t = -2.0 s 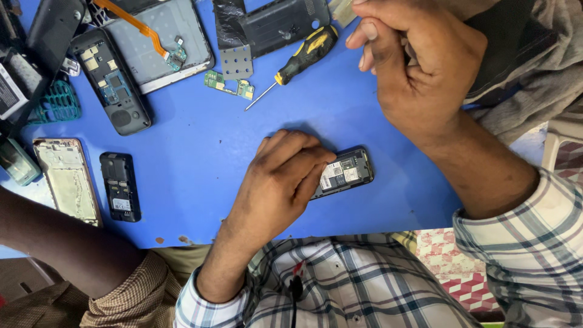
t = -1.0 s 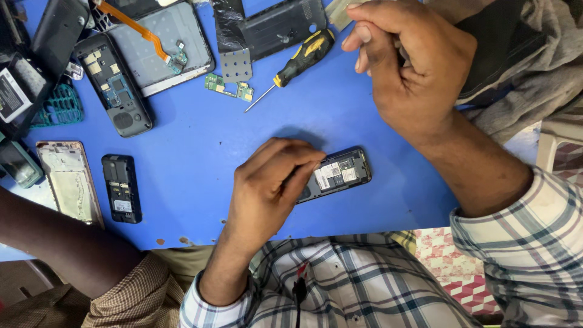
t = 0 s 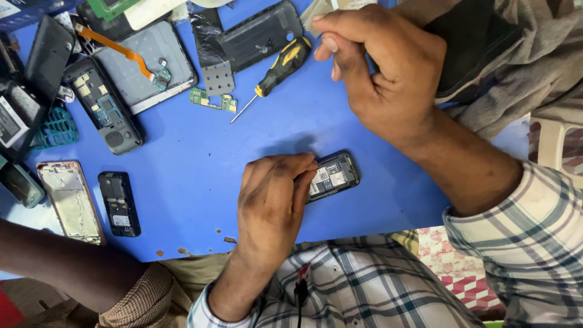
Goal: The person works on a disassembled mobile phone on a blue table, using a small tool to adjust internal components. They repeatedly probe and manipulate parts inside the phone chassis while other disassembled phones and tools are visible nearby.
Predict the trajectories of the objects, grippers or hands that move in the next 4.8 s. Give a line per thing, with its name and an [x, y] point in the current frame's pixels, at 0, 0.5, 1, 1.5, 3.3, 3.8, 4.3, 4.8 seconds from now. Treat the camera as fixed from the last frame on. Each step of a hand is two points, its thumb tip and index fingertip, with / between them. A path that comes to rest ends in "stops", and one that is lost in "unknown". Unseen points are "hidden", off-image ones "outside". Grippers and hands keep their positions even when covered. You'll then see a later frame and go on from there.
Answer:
left hand: [314, 172]/[308, 159] [315, 170]/[310, 158] [315, 167]/[310, 155] [314, 183]/[322, 155] unknown
right hand: [333, 33]/[324, 27] [337, 32]/[328, 26] [338, 30]/[327, 26] [338, 28]/[330, 23] [323, 48]/outside [316, 46]/[329, 7] [336, 49]/[349, 1] [346, 26]/[337, 24]

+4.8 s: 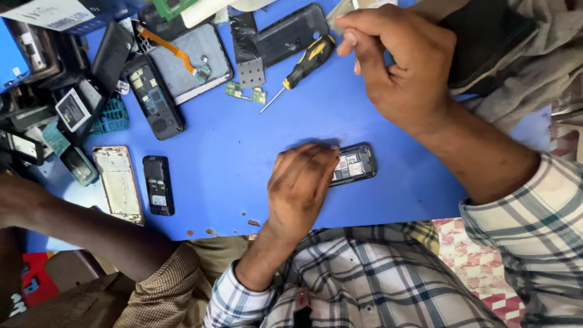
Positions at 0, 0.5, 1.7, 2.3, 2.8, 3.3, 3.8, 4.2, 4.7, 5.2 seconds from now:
left hand: [334, 162]/[332, 153] [332, 167]/[328, 153] [332, 159]/[329, 153] [339, 161]/[336, 154] [340, 169]/[338, 156] [338, 170]/[333, 153] [335, 166]/[332, 157] [335, 167]/[332, 159] [335, 168]/[329, 160] [330, 203]/[310, 149]
right hand: [352, 28]/[344, 26] [352, 30]/[343, 29] [357, 34]/[348, 32] [357, 38]/[350, 34] [363, 37]/[350, 32] [358, 37]/[348, 34] [356, 35]/[347, 33] [359, 35]/[347, 32] [356, 43]/[331, 39] [347, 113]/[335, 117]

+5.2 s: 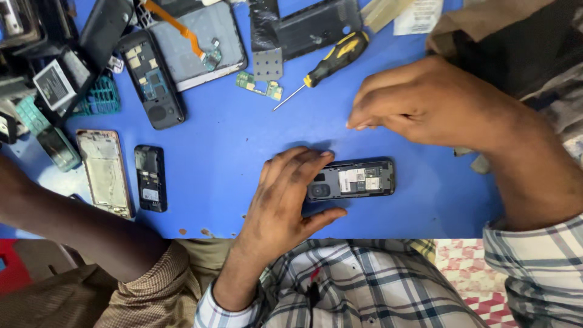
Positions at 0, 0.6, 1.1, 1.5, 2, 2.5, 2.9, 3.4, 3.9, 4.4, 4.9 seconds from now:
black feature phone with open back and white label: [347, 179] [338, 169] [337, 167] [338, 167] [340, 167] stops
small thin metal blade tool: hidden hidden [349, 125] [356, 105] [352, 142] [354, 146] [352, 148] [351, 149] hidden hidden hidden
left hand: [343, 213]/[327, 154] [327, 196]/[312, 150] [329, 197]/[312, 149] [327, 195]/[314, 150] [330, 193]/[314, 152] [330, 192]/[314, 148] [330, 192]/[314, 149] [329, 192]/[314, 149] [330, 189]/[325, 154] [347, 187]/[341, 151] [347, 192]/[342, 155]
right hand: [370, 117]/[357, 121] [367, 145]/[363, 136] [362, 125]/[359, 111] [362, 123]/[346, 109] [363, 138]/[356, 128] [368, 133]/[360, 133] [361, 138]/[357, 137] [361, 137]/[357, 137] [358, 143]/[354, 140] [362, 143]/[355, 142] [358, 140]/[356, 135]

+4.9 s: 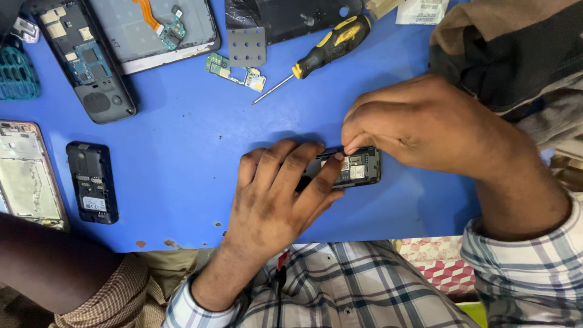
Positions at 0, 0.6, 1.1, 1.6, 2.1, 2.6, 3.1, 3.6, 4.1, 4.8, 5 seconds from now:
left hand: [337, 197]/[335, 160] [337, 196]/[322, 152] [335, 195]/[319, 154] [335, 193]/[319, 153] [334, 192]/[317, 153] [333, 196]/[323, 156] [315, 199]/[292, 161] [312, 191]/[307, 176] [312, 185]/[310, 171] [316, 194]/[307, 165] [315, 196]/[306, 164]
right hand: [353, 143]/[352, 138] [358, 149]/[350, 145] [354, 148]/[351, 145] [359, 156]/[353, 146] [362, 157]/[349, 143] [352, 131]/[352, 130] [351, 120]/[350, 120] [350, 119]/[350, 120] [349, 121]/[354, 120] [343, 124]/[352, 115] [342, 126]/[353, 117]

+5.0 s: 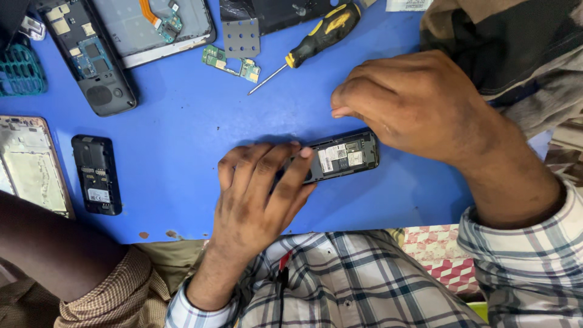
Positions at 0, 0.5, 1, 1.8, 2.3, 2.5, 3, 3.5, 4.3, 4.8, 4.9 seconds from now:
left hand: [312, 186]/[301, 152] [313, 186]/[277, 157] [309, 187]/[288, 149] [311, 187]/[292, 148] [313, 187]/[296, 157] [314, 187]/[293, 152] [315, 190]/[293, 148] [319, 197]/[290, 149] [316, 188]/[292, 147] stops

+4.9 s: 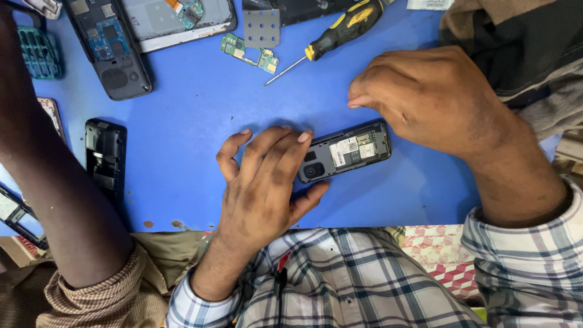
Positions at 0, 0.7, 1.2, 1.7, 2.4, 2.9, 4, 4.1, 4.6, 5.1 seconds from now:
left hand: [326, 185]/[304, 137] [326, 185]/[302, 136] [330, 188]/[300, 137] [335, 191]/[300, 140] [333, 188]/[308, 139] [324, 181]/[308, 139] [353, 177]/[352, 126] [358, 186]/[351, 129] [355, 180]/[337, 132] [320, 148]/[334, 123]

